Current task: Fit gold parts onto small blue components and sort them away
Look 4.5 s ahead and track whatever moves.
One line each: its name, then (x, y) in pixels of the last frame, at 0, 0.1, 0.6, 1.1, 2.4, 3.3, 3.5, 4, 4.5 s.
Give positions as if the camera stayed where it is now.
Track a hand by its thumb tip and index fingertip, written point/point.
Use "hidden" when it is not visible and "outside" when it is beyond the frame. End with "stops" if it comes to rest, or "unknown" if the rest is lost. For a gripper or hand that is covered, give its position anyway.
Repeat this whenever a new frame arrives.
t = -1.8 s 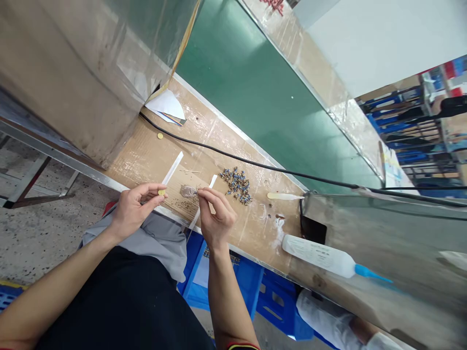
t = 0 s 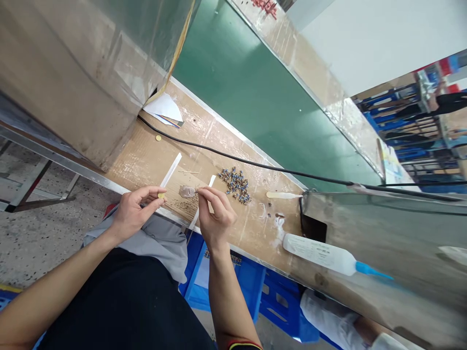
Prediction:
small blue and metal component: (196, 192) (195, 192) (196, 192) (204, 212) (183, 220) (179, 225) (182, 230) (184, 235) (186, 236)
small gold disc: (161, 195) (161, 196) (162, 195) (176, 214) (178, 219) (177, 223) (181, 223) (185, 230) (186, 227)
left hand: (164, 200)/(165, 192) (165, 200)/(165, 192) (165, 200)/(165, 191) (178, 218)/(183, 207) (179, 224)/(190, 213) (175, 225)/(188, 212) (178, 227)/(191, 214) (179, 229)/(192, 228) (180, 229)/(189, 225)
right hand: (203, 194)/(196, 191) (203, 195)/(196, 191) (203, 195)/(197, 191) (210, 214)/(212, 213) (190, 222)/(187, 222) (185, 233)/(182, 230) (187, 234)/(189, 234) (185, 245)/(186, 246) (192, 229)/(192, 226)

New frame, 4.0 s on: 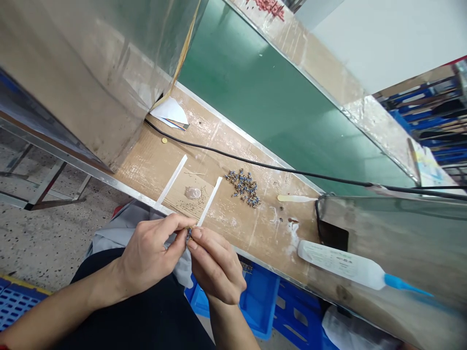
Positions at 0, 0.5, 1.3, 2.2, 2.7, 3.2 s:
left hand: (184, 228)/(196, 227) (185, 229)/(194, 224) (190, 227)/(208, 207) (209, 240)/(201, 220) (199, 240)/(193, 220) (195, 237)/(188, 218)
right hand: (190, 244)/(190, 244) (197, 229)/(197, 225) (199, 227)/(197, 227) (249, 265)/(244, 267) (234, 258)/(235, 258) (269, 273)/(253, 276)

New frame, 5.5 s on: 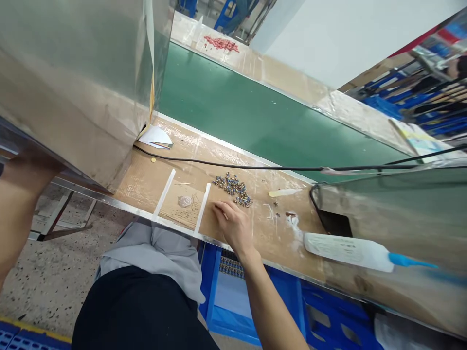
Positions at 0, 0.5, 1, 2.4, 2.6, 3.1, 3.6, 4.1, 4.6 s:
small blue and metal component: hidden (214, 206) (213, 204) (189, 201) (188, 201) (190, 202) (192, 203) (191, 204) (193, 200)
small gold disc: hidden hidden (116, 224) (169, 212) (168, 213) (166, 211) stops
right hand: (216, 207)/(210, 205) (220, 205)/(219, 202) (217, 205)/(213, 205) (196, 203)/(189, 201) (196, 203)/(188, 202) (197, 204)/(189, 203) (199, 204)/(193, 204) (198, 206)/(191, 205) (200, 201)/(195, 200)

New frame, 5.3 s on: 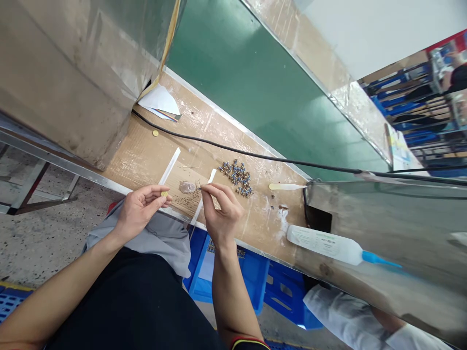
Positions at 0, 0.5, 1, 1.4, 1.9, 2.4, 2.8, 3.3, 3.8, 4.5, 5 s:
small blue and metal component: (198, 188) (196, 191) (198, 190) (199, 205) (184, 211) (183, 212) (183, 214) (182, 215) (184, 223) (184, 222) (193, 231)
small gold disc: (165, 193) (165, 194) (165, 193) (174, 205) (178, 210) (178, 211) (179, 213) (180, 214) hidden hidden (192, 221)
left hand: (169, 196)/(169, 189) (168, 197)/(170, 190) (169, 198)/(170, 189) (177, 209)/(180, 198) (177, 214)/(186, 203) (177, 215)/(187, 204) (177, 216)/(189, 207) (178, 216)/(188, 207) (180, 221)/(193, 217) (180, 219)/(194, 214) (189, 223)/(193, 223)
right hand: (206, 190)/(200, 188) (203, 193)/(195, 191) (205, 192)/(198, 191) (205, 208)/(203, 208) (192, 215)/(187, 214) (191, 216)/(186, 215) (192, 220)/(184, 217) (190, 223)/(184, 219) (186, 234)/(185, 233) (185, 232)/(185, 232) (207, 241)/(217, 237)

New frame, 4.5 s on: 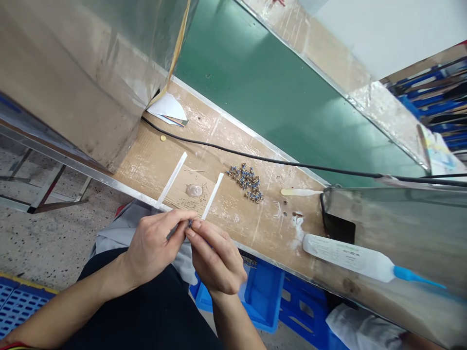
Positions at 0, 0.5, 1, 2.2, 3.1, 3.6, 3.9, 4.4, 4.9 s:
small blue and metal component: (190, 224) (199, 233) (199, 238) hidden hidden hidden hidden hidden hidden
left hand: (185, 221)/(199, 217) (194, 226)/(199, 226) (191, 228)/(197, 234) (207, 234)/(202, 232) (197, 238)/(188, 230) (197, 239)/(187, 231) (196, 237)/(187, 231) (191, 233)/(181, 239) (172, 225)/(166, 230)
right hand: (190, 234)/(190, 234) (213, 244)/(222, 239) (202, 230)/(203, 228) (214, 241)/(210, 237) (245, 252)/(246, 253) (245, 253)/(246, 254) (272, 267)/(261, 266) (260, 188)/(265, 175) (222, 193)/(236, 175)

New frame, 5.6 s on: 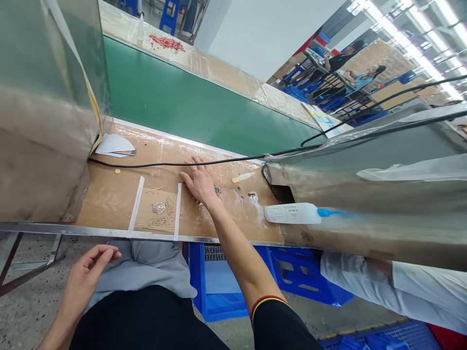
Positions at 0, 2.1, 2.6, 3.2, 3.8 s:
pile of small blue and metal components: (207, 187) (204, 197) stops
small blue and metal component: hidden hidden hidden (184, 214) (164, 208)
right hand: (183, 174)/(183, 166) (196, 199)/(196, 196) (188, 216)/(181, 216) (189, 216)/(183, 215) (171, 210)/(163, 209)

